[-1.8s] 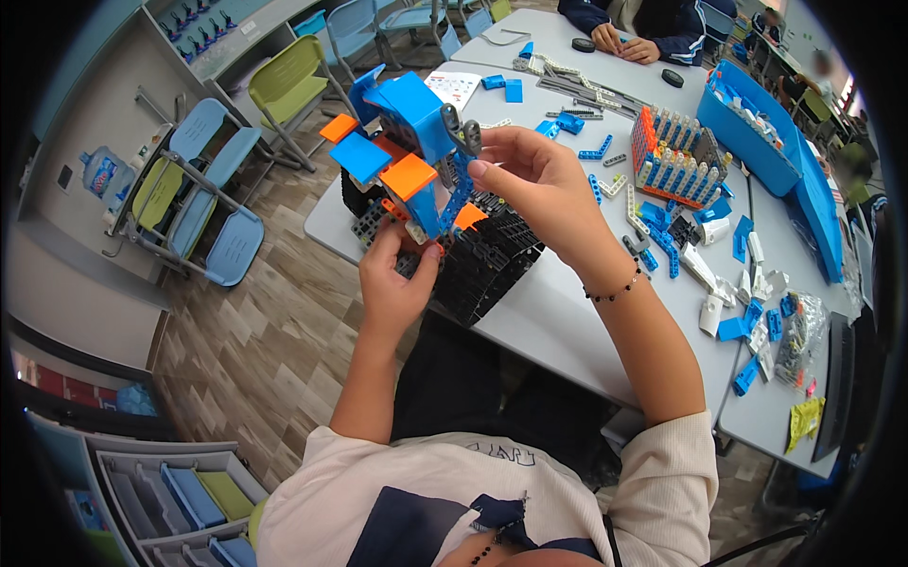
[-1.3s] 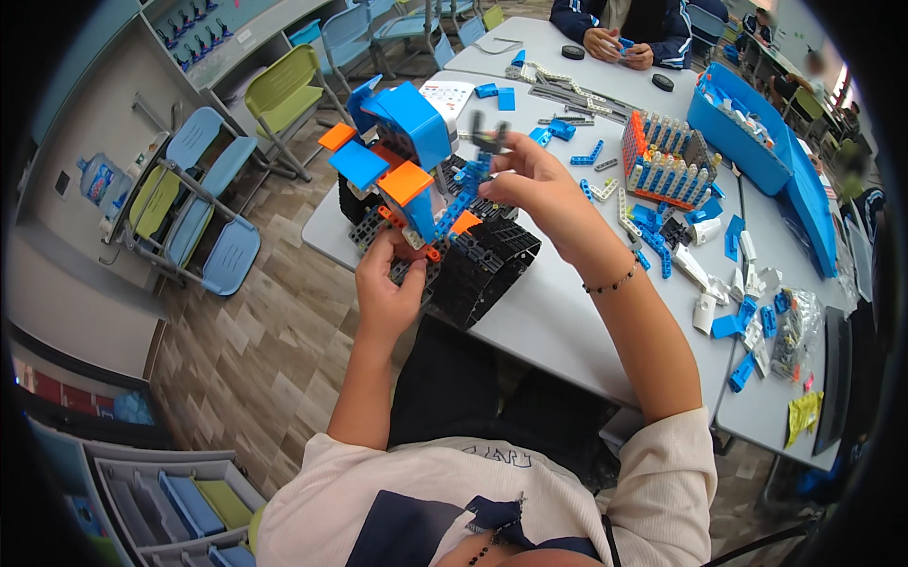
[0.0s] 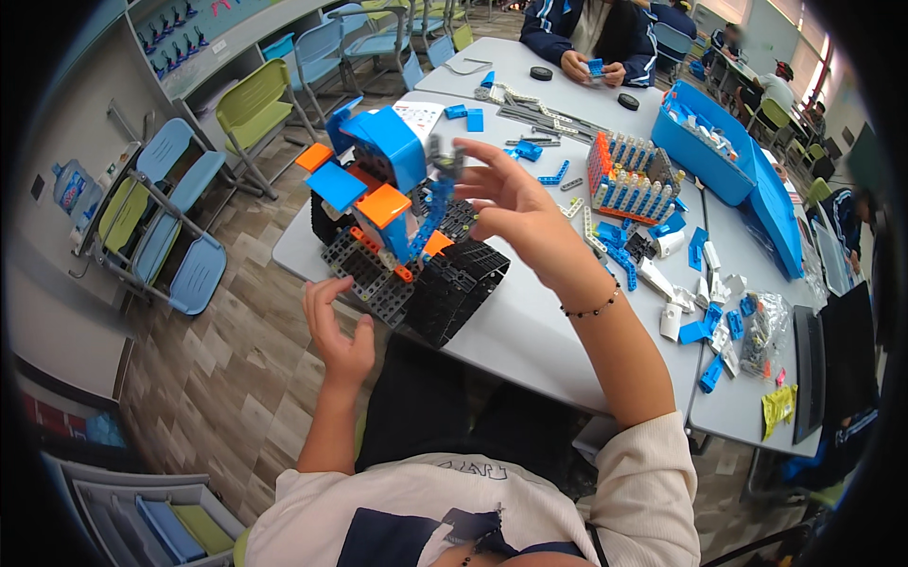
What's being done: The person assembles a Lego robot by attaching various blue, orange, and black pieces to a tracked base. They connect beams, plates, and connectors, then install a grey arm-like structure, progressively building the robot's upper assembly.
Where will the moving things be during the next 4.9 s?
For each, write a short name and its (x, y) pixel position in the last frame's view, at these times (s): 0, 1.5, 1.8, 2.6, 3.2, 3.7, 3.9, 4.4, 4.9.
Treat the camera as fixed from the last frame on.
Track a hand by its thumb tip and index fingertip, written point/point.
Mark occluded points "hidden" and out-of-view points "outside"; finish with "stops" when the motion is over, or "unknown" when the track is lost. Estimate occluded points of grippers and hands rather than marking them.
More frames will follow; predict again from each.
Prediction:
grey Lego claw with blue connector: (445, 163) (483, 172) (483, 172) (483, 172) (471, 167) (447, 179) (486, 180) (474, 166) (441, 180)
left hand: (364, 317)/(348, 282) (433, 392)/(432, 373) stops
right hand: (476, 218)/(455, 148) (514, 264)/(476, 218) (527, 263)/(492, 221) (514, 260)/(478, 217) (490, 247)/(472, 215) (489, 246)/(476, 213) (484, 259)/(470, 228) (487, 256)/(468, 215) (504, 252)/(475, 198)

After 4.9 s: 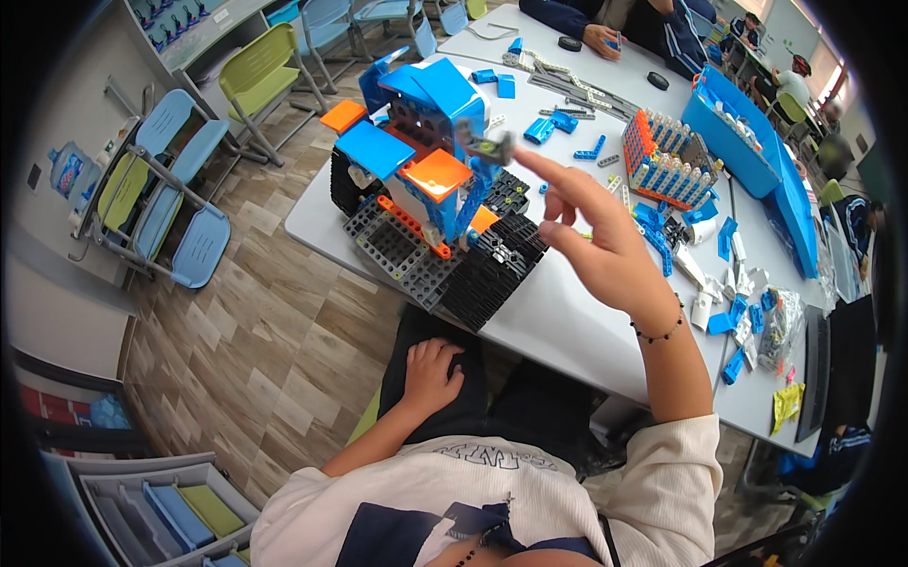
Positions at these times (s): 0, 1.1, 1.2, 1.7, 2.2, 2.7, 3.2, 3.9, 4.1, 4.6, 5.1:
blue and orange tracked Lego robot: (433, 196) (421, 207) (420, 200) (416, 191) (414, 189) (404, 184) stops
grey Lego claw with blue connector: (487, 147) (517, 159) (517, 159) (517, 154) (520, 163) (509, 182) (492, 169) stops
left hand: (456, 369)/(459, 352) (440, 327)/(408, 275) (433, 321)/(401, 268) (476, 200)/(465, 197) (475, 197)/(457, 203) (442, 206)/(430, 203) (461, 205)/(438, 208) (463, 203)/(439, 187) stops
right hand: (554, 231)/(525, 171) (541, 205)/(531, 193) (511, 201)/(504, 201) (483, 176)/(500, 203) (486, 183)/(510, 210) (476, 197)/(478, 222) (461, 195)/(483, 205) (459, 193)/(493, 204) (458, 194)/(487, 203) (468, 196)/(464, 187) (469, 198)/(455, 184)

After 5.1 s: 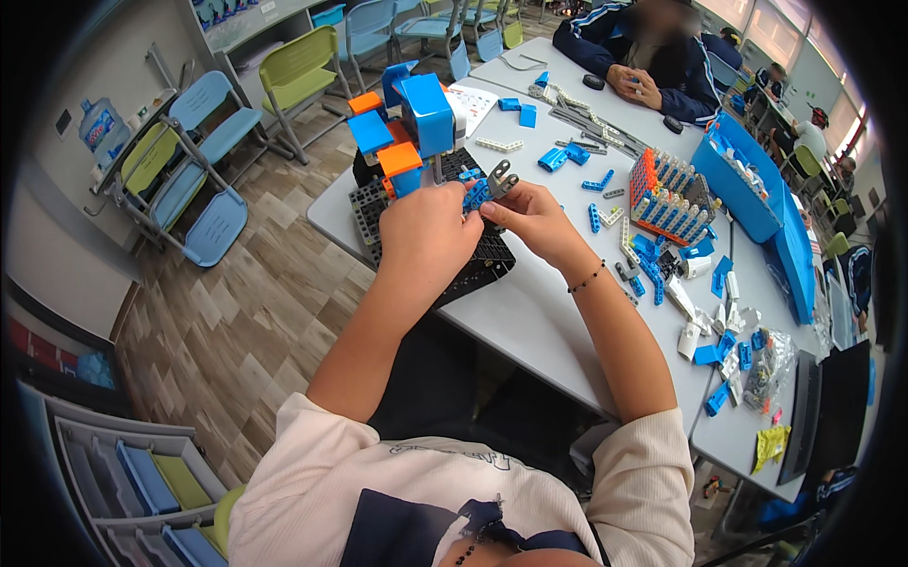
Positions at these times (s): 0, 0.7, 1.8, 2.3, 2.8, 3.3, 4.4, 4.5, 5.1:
left hand: (473, 215)/(457, 197) (469, 215)/(455, 197) (407, 301)/(402, 272) (407, 289)/(403, 260) (444, 241)/(442, 211) (455, 213)/(446, 208) (468, 222)/(446, 208) (469, 219)/(445, 206) (471, 213)/(447, 217)
right hand: (480, 209)/(469, 196) (480, 210)/(474, 199) (518, 187)/(515, 174) (487, 204)/(495, 192) (481, 209)/(498, 192) (478, 214)/(493, 203) (478, 203)/(489, 193) (476, 204)/(490, 192) (488, 196)/(487, 182)

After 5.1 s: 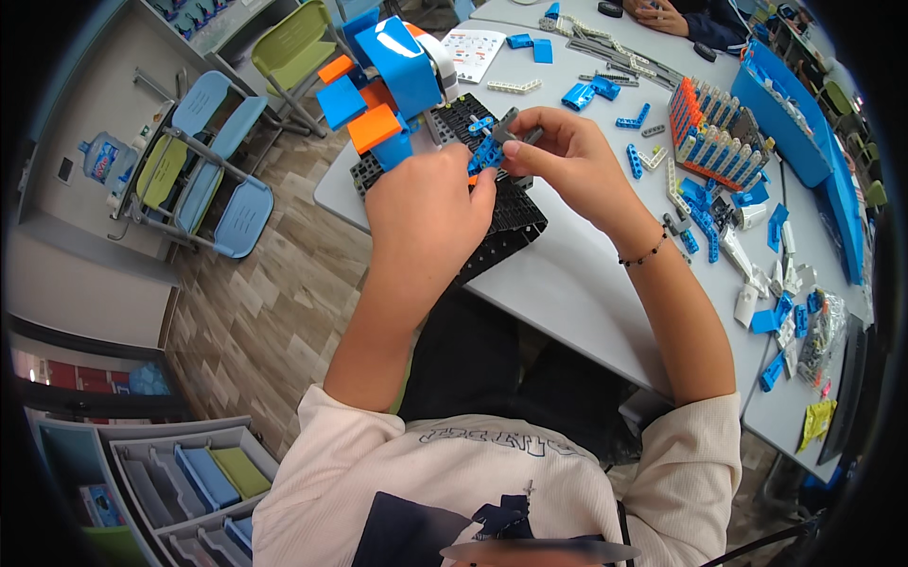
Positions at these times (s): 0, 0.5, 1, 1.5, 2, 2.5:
grey Lego claw with blue connector: (512, 133) (497, 141) (458, 164) (453, 168) (444, 155) (454, 143)
left hand: (486, 172)/(459, 180) (489, 185)/(460, 167) (438, 228)/(420, 196) (426, 252)/(415, 227) (422, 258)/(410, 234) (456, 206)/(444, 176)
right hand: (504, 149)/(502, 132) (510, 142)/(506, 99) (505, 181)/(486, 139) (486, 171)/(475, 138) (487, 184)/(460, 157) (481, 169)/(477, 149)

